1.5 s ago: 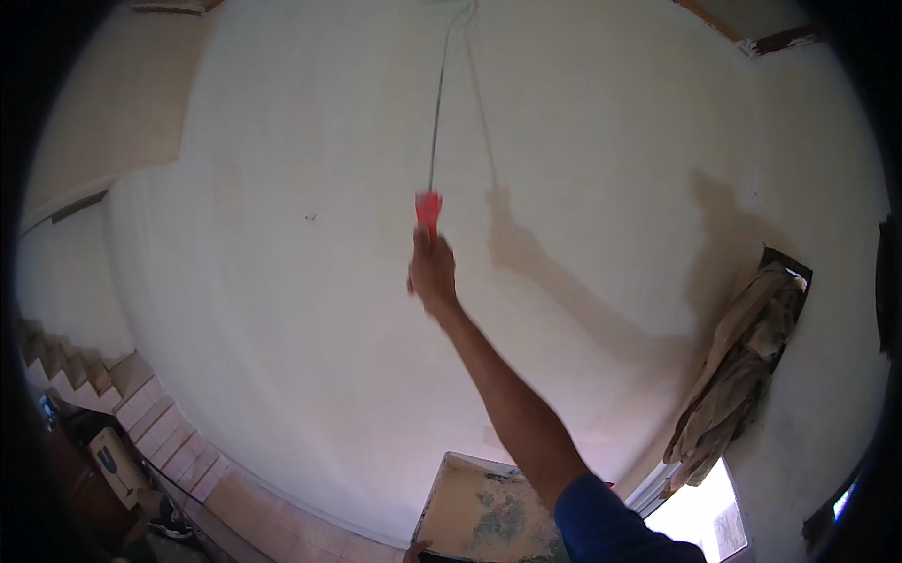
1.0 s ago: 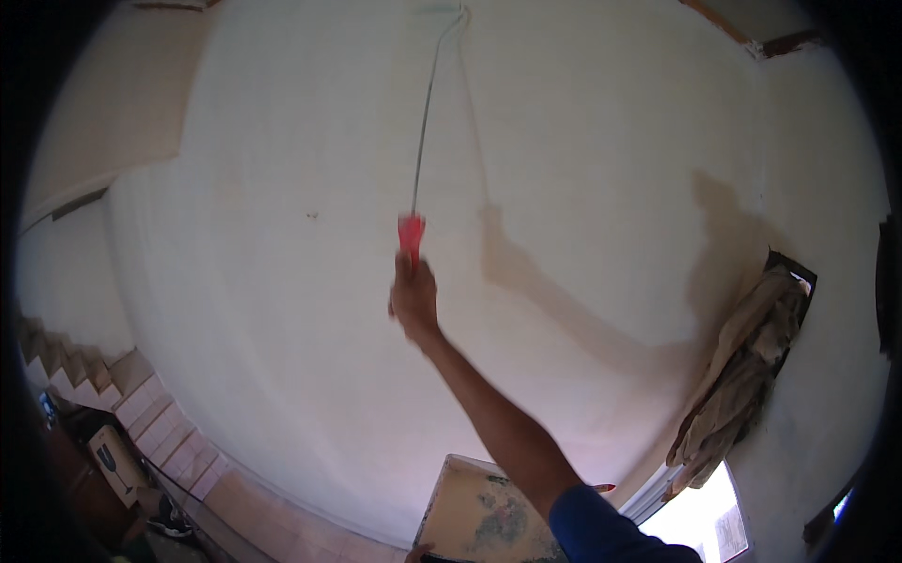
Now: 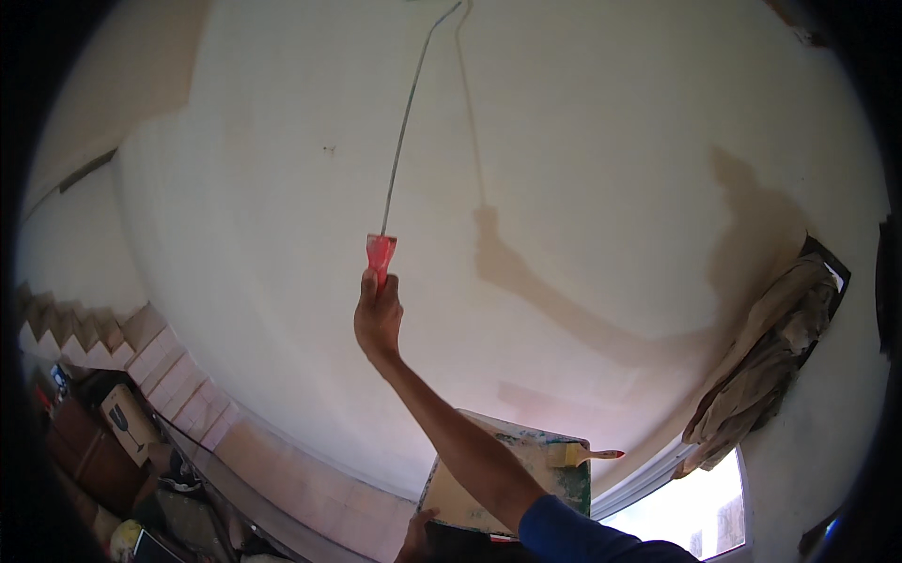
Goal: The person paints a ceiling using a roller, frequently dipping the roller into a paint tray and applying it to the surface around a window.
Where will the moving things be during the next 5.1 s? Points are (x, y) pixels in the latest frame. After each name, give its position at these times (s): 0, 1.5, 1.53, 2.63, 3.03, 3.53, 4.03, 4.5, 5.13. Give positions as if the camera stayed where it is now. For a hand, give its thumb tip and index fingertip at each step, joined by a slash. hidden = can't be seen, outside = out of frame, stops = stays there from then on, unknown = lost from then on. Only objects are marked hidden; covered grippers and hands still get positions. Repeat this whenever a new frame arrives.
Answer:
long paint roller with red handle: (397, 152) (434, 285) (423, 273) (411, 51) (418, 27) (513, 159) outside (497, 277) (530, 321)
right hand: (369, 278)/(373, 292) (404, 417)/(415, 411) (398, 400)/(407, 397) (376, 137)/(384, 156) (391, 103)/(398, 127) (486, 288)/(484, 304) (500, 44)/(492, 75) (471, 418)/(470, 418) (503, 460)/(500, 456)

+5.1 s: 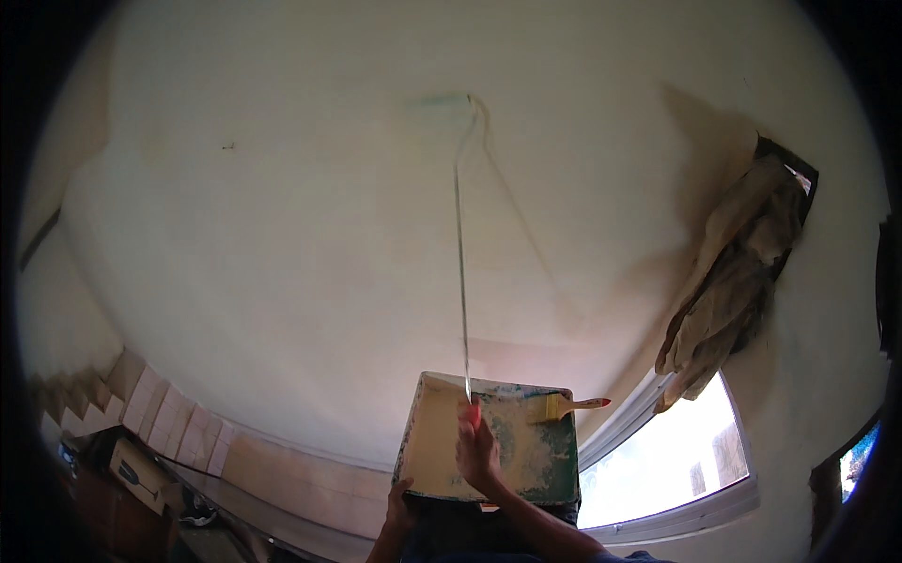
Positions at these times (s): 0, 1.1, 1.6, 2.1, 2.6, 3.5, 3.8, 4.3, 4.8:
long paint roller with red handle: (462, 274) (419, 193) (478, 350) (458, 240) (526, 272) (532, 368) (549, 386) (569, 452) (564, 456)
green paint tray: (493, 441) (486, 444) (477, 445) (481, 442) (475, 440) (485, 443) (478, 444) stops
left hand: (415, 487)/(417, 471) (420, 498)/(406, 481) (401, 492)/(411, 475) (404, 481)/(409, 465) (414, 494)/(406, 481) (432, 486)/(415, 479) (419, 492)/(403, 483) (415, 488)/(399, 471) (394, 472)/(409, 453)
right hand: (462, 424)/(461, 420) (397, 345)/(400, 354) (479, 498)/(479, 499) (453, 385)/(453, 387) (533, 468)/(538, 459) (588, 486)/(595, 482) (627, 480)/(637, 484) (674, 494)/(682, 489) (683, 458)/(692, 456)

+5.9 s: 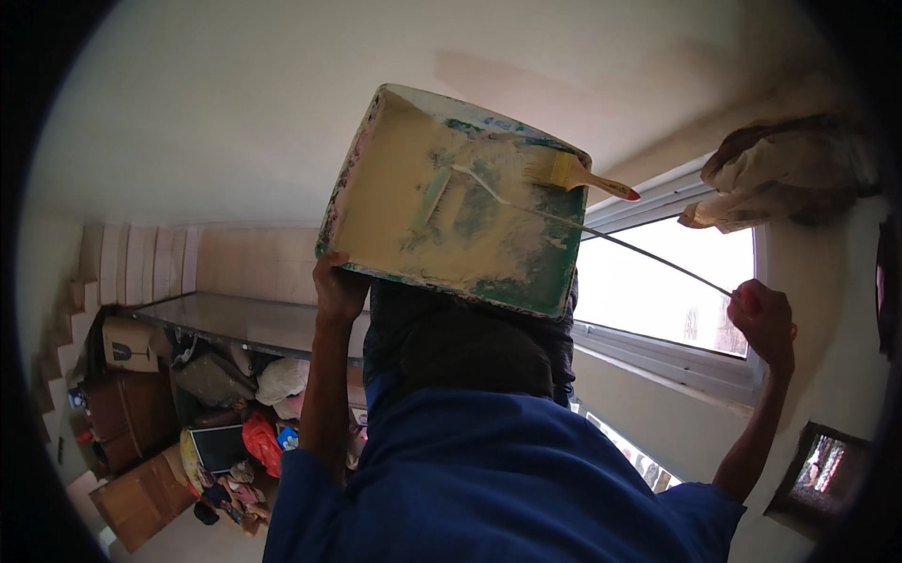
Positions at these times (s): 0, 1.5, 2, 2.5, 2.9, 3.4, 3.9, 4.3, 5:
long paint roller with red handle: (592, 232) (620, 224) (615, 196) (608, 191) (598, 196) (624, 154) (603, 213) (641, 179) (662, 160)
green paint tray: (455, 201) (444, 199) (426, 197) (440, 200) (433, 205) (428, 208) (413, 212) (433, 208) (427, 209)
paintbrush with red-tipped handle: (581, 176) (548, 168) (511, 155) (516, 165) (509, 173) (503, 173) (492, 177) (511, 178) (506, 176)
left hand: (340, 253)/(363, 222) (319, 251)/(338, 213) (320, 258)/(333, 225) (338, 259)/(354, 230) (330, 266)/(342, 232) (327, 267)/(338, 234) (319, 276)/(321, 249) (334, 263)/(347, 242) (325, 263)/(332, 238)
right hand: (738, 306)/(745, 302) (600, 365)/(611, 364) (572, 283)/(579, 289) (577, 269)/(581, 275) (569, 272)/(574, 278) (586, 242)/(590, 248) (575, 293)/(576, 303) (601, 263)/(603, 278) (616, 243)/(617, 255)

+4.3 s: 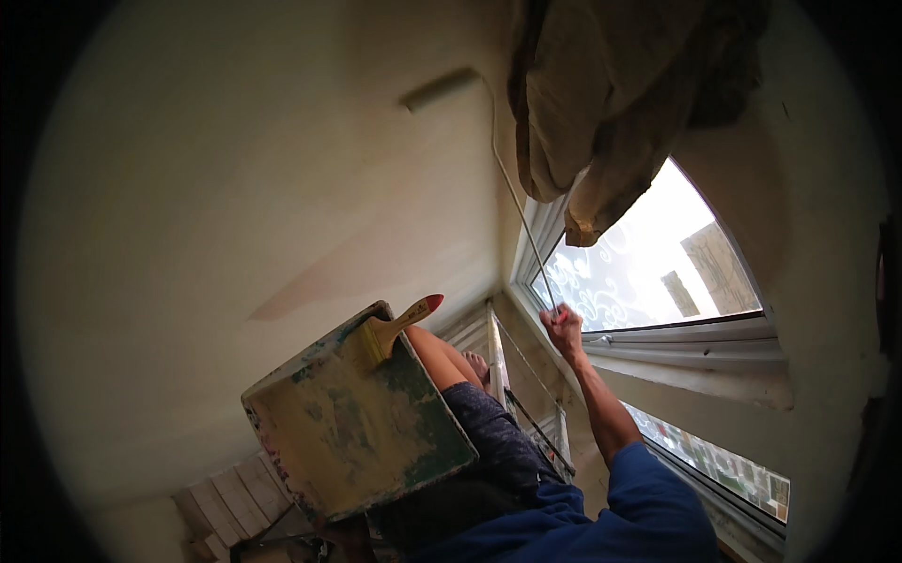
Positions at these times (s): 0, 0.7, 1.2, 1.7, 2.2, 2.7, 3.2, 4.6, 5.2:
long paint roller with red handle: (512, 191) (509, 156) (524, 229) (528, 203) (530, 218) (523, 252) (529, 273) (514, 263) (465, 221)
right hand: (542, 312)/(556, 320) (537, 285)/(549, 294) (559, 332)/(562, 332) (560, 313)/(564, 316) (559, 328)/(563, 331) (552, 348)/(553, 348) (561, 370)/(561, 370) (555, 355)/(560, 354) (514, 339)/(519, 340)

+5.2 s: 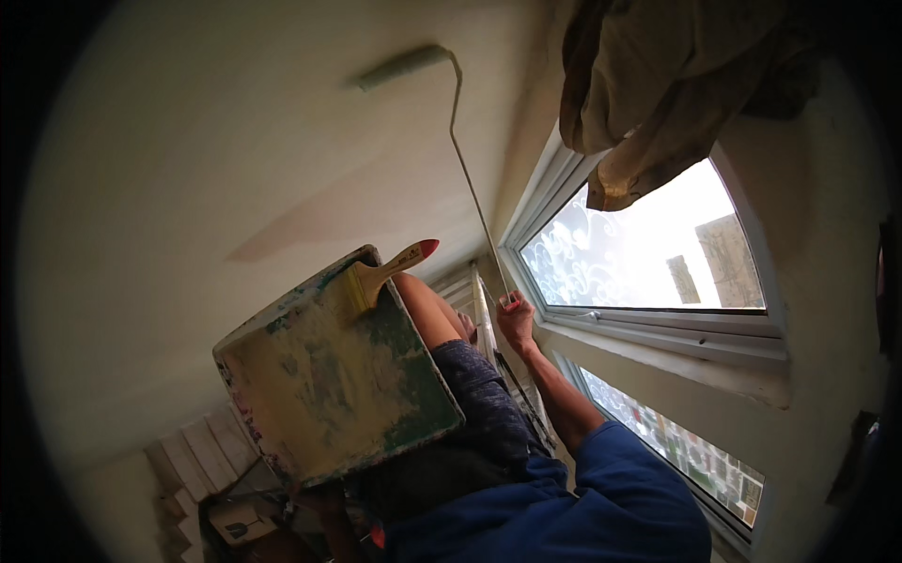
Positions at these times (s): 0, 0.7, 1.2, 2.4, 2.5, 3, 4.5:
long paint roller with red handle: (467, 175) (480, 228) (512, 226) (555, 201) (559, 168) (542, 222) (445, 205)
right hand: (505, 302)/(509, 304) (513, 324)/(515, 327) (533, 335)/(536, 336) (567, 312)/(570, 313) (570, 288)/(573, 290) (567, 321)/(568, 321) (486, 305)/(494, 305)

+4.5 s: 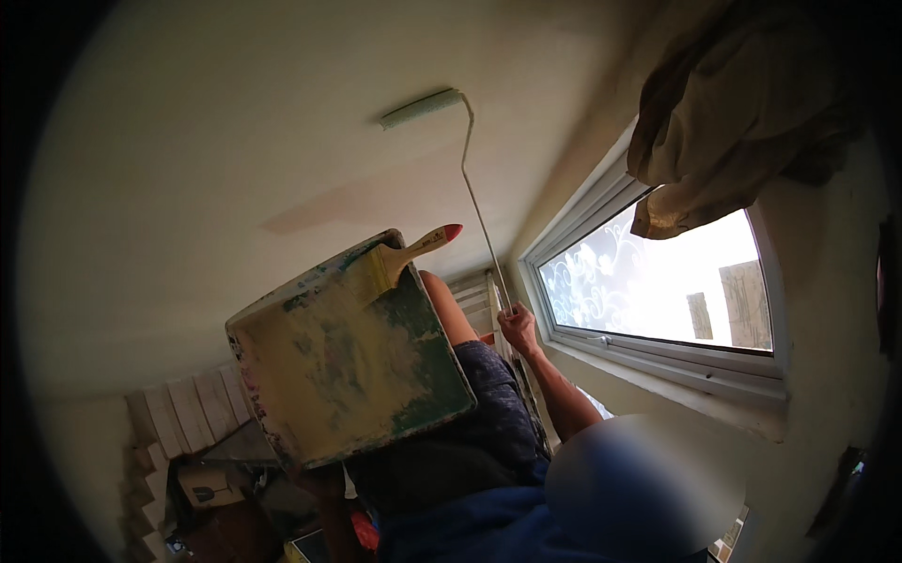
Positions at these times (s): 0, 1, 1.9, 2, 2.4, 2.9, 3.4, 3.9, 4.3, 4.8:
long paint roller with red handle: (476, 210) (447, 172) (479, 205) (493, 229) (497, 232) (461, 146) (498, 234) (482, 149) (486, 156) (492, 162)
right hand: (502, 314)/(510, 315) (493, 291)/(500, 292) (513, 305)/(519, 306) (527, 330)/(531, 329) (526, 340)/(529, 337) (496, 293)/(499, 291) (527, 342)/(531, 346) (504, 297)/(509, 296) (507, 300)/(509, 297) (517, 306)/(519, 306)

